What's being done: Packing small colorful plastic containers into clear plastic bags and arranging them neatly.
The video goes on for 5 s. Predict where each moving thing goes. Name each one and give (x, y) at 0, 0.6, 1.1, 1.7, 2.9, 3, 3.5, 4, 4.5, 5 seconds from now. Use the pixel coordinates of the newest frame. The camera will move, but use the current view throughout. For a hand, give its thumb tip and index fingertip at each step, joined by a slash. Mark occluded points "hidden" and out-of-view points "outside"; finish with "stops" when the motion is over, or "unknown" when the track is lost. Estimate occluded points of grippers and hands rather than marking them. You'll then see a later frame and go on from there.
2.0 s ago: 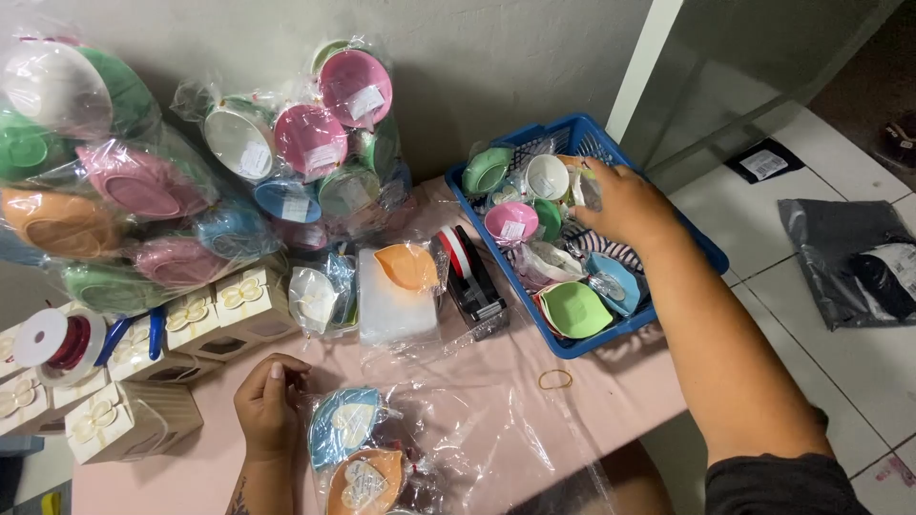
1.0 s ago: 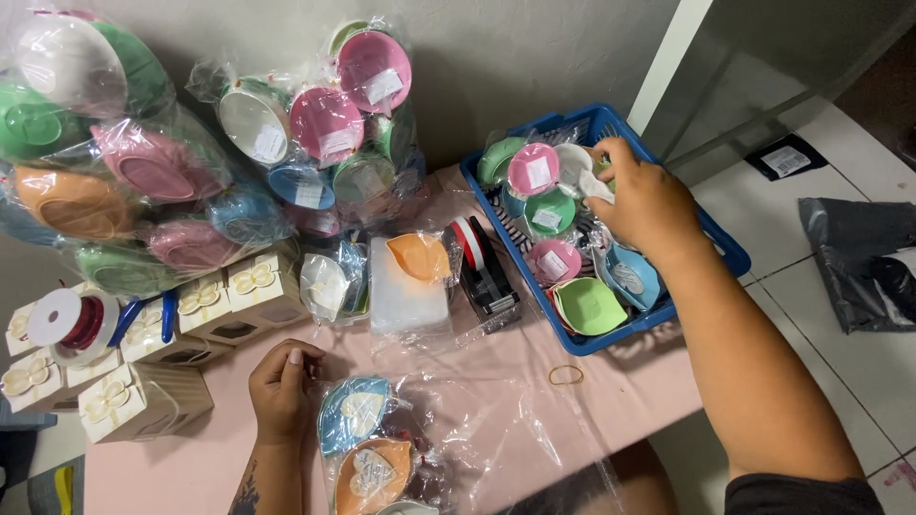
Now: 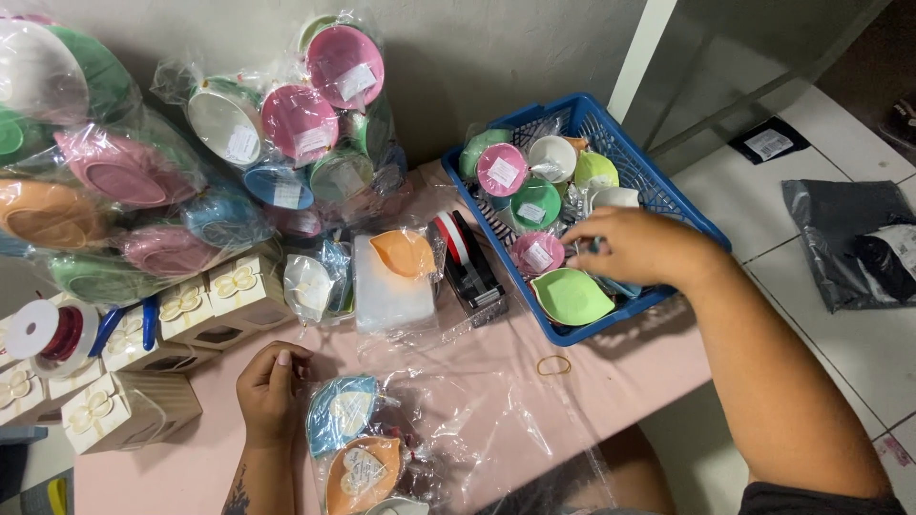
blue leaf-shaped dish: (604, 255) (601, 244) (638, 220) (594, 380) (617, 364) stops
stack of white leaf-shaped dishes: (614, 200) (614, 200) (614, 200) (614, 200) (627, 212) (637, 230) outside outside outside outside
white leaf-shaped dish: hidden hidden (614, 237) hidden (600, 390) stops
left hand: (284, 353)/(308, 359) (284, 353)/(306, 358) (282, 353)/(305, 360) (281, 352)/(304, 358) (276, 357)/(301, 359) (260, 374)/(287, 366) outside outside/(435, 497) outside/(459, 491) outside/(483, 513)
right hand: (570, 264)/(561, 245) (586, 275)/(594, 224) (624, 223)/(615, 194) (592, 394)/(579, 348) (608, 238)/(612, 176) (612, 251)/(612, 175) (463, 492)/(439, 413) outside outside/(468, 514) outside/(465, 462)

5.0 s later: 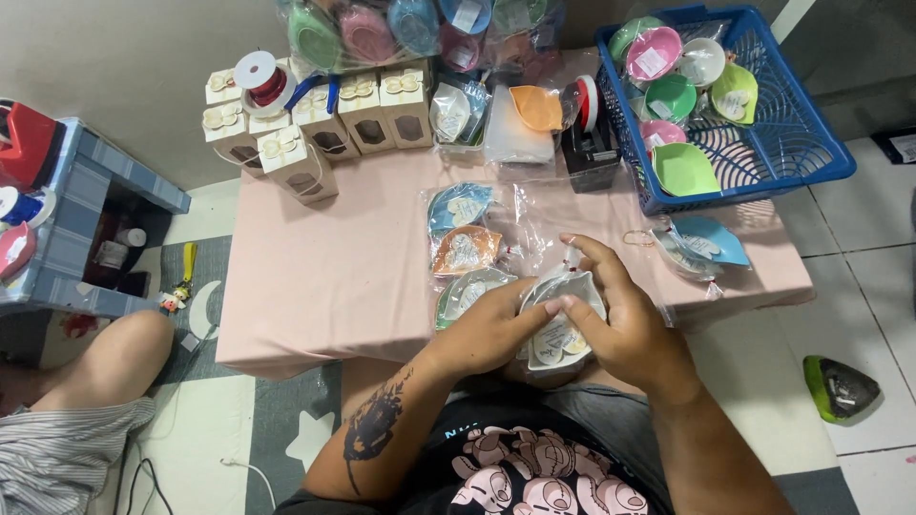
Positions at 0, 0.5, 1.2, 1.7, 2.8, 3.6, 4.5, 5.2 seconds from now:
blue leaf-shaped dish: (708, 240) (708, 240) (708, 240) (708, 240) (708, 240) (708, 240) (708, 244) (683, 244)
stack of white leaf-shaped dishes: (560, 323) (562, 319) (561, 346) (704, 233) (584, 238) (524, 216) stops
clear plastic bag: (532, 250) (532, 250) (532, 250) (546, 260) (541, 273) stops
left hand: (564, 300)/(569, 291) (557, 316)/(564, 272) (553, 349)/(555, 310) (472, 243)/(479, 219) (456, 204)/(467, 194) (459, 213)/(473, 194) (444, 202)/(459, 189) (444, 203)/(458, 191)
right hand: (573, 307)/(572, 241) (561, 317)/(635, 244) (565, 386)/(559, 337) (708, 269)/(715, 229) (620, 270)/(592, 243) (551, 237)/(527, 222) (704, 271)/(727, 233) (689, 274)/(696, 255)

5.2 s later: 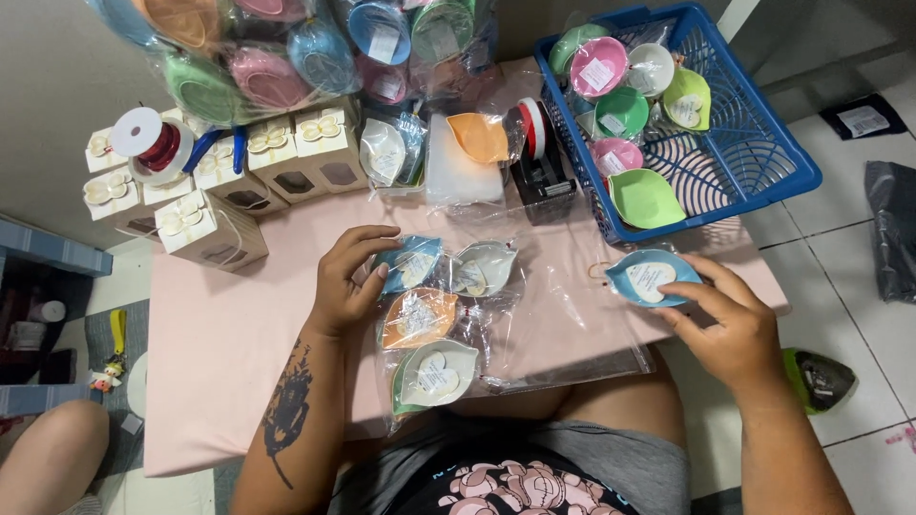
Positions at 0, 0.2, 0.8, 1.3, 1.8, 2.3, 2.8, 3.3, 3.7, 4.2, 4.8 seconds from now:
blue leaf-shaped dish: (651, 278) (614, 298) (542, 280) (496, 265) (482, 265) (486, 264) (486, 264) (486, 264) (486, 264) (486, 264) hidden
white leaf-shaped dish: (654, 280) (654, 280) (654, 280) (654, 280) (654, 280) (657, 281) (659, 282) (619, 287) (643, 272) (563, 261) (477, 251)
right hand: (662, 308)/(667, 290) (629, 328)/(629, 284) (567, 310)/(554, 239) (515, 291)/(507, 259) (501, 281)/(492, 257) (565, 280)/(549, 254) (660, 319)/(670, 281) (635, 317)/(627, 287) (654, 303)/(653, 271) (589, 294)/(577, 260) (509, 264)/(490, 248)

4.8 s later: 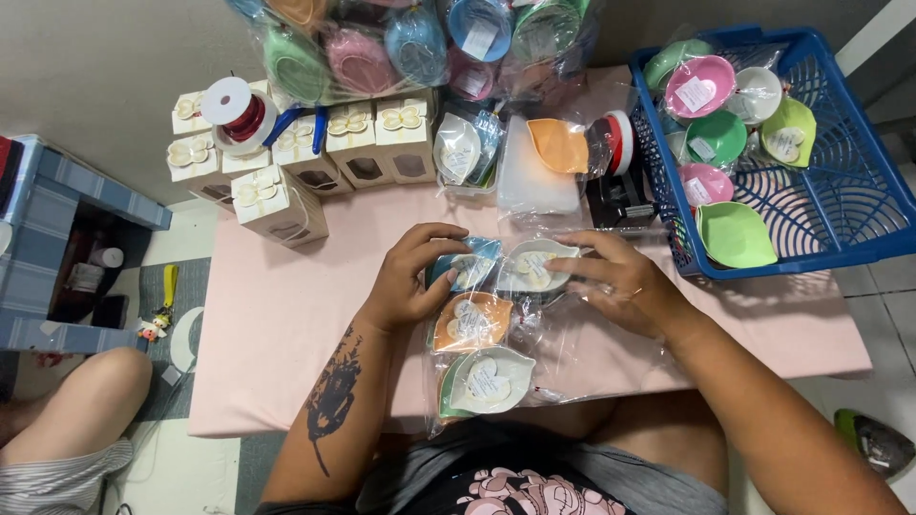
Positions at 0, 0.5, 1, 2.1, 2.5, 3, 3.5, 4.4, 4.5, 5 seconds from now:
white leaf-shaped dish: (538, 266) (550, 263) (557, 266) (558, 267) (556, 264) (551, 257) (550, 261) (533, 270) stops
pink round bowl: (704, 186) (704, 186) (704, 186) (704, 186) (704, 186) (704, 186) (704, 186) (714, 182) (710, 183) (774, 182)
left hand: (453, 275)/(470, 253) (542, 301)/(552, 253) (549, 302)/(562, 254) (539, 307)/(573, 259) (532, 311)/(571, 265) (535, 311)/(577, 279) (536, 306)/(564, 287) (400, 220)/(422, 224) (413, 220)/(430, 226) (416, 216)/(433, 226)
right hand: (571, 284)/(553, 266) (570, 285)/(571, 237) (574, 320)/(568, 309) (559, 326)/(541, 311) (571, 314)/(555, 307) (558, 324)/(546, 312) (566, 322)/(549, 314) (694, 203)/(718, 178) (699, 202)/(716, 193) (764, 174)/(754, 174)

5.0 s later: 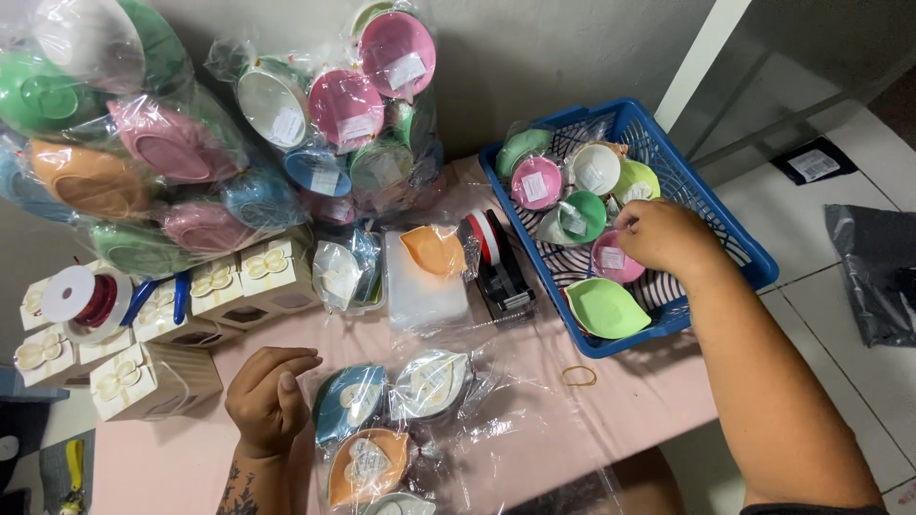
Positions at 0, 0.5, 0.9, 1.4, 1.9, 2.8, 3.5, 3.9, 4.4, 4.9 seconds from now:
pink round bowl: (617, 257) (638, 277) stops
green round bowl: (580, 217) (575, 233) (599, 249) stops
white round bowl: (594, 169) (594, 169) (593, 186) (612, 202) (631, 220) stops
green and blue nested leaf dishes: (522, 150) (522, 150) (522, 150) (524, 163) (545, 204) (544, 197) (549, 197) (550, 209) (580, 158) (619, 307)
right hand: (621, 233)/(617, 231) (585, 225)/(567, 208) (601, 194)/(588, 174) (537, 168)/(520, 127) (549, 206)/(560, 218) (570, 216)/(530, 173) (564, 228)/(547, 174) (544, 214)/(543, 179) (575, 152)/(575, 150) (621, 307)/(613, 243)

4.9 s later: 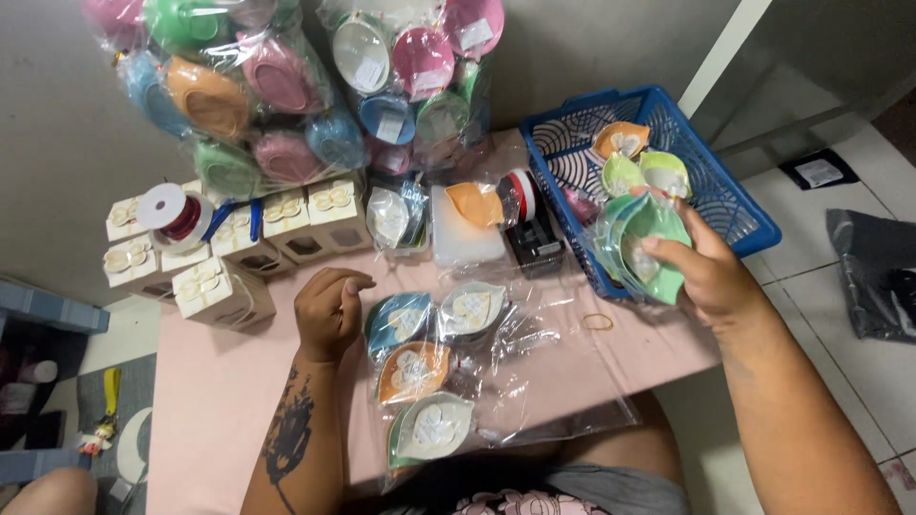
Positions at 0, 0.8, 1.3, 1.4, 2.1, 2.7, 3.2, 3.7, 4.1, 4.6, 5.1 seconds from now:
green and blue nested leaf dishes: (644, 248) (630, 333) (593, 329) (582, 329) (531, 339) (537, 347) (546, 344) (547, 352) (543, 354) (509, 358) (496, 355)
right hand: (647, 244)/(642, 195) (629, 332)/(654, 300) (589, 328)/(624, 308) (580, 324)/(610, 301) (565, 332)/(555, 308) (533, 328)/(527, 285) (556, 320)/(566, 307) (570, 375)/(554, 352) (567, 379)/(544, 357) (544, 373)/(517, 352) (535, 369)/(506, 347)

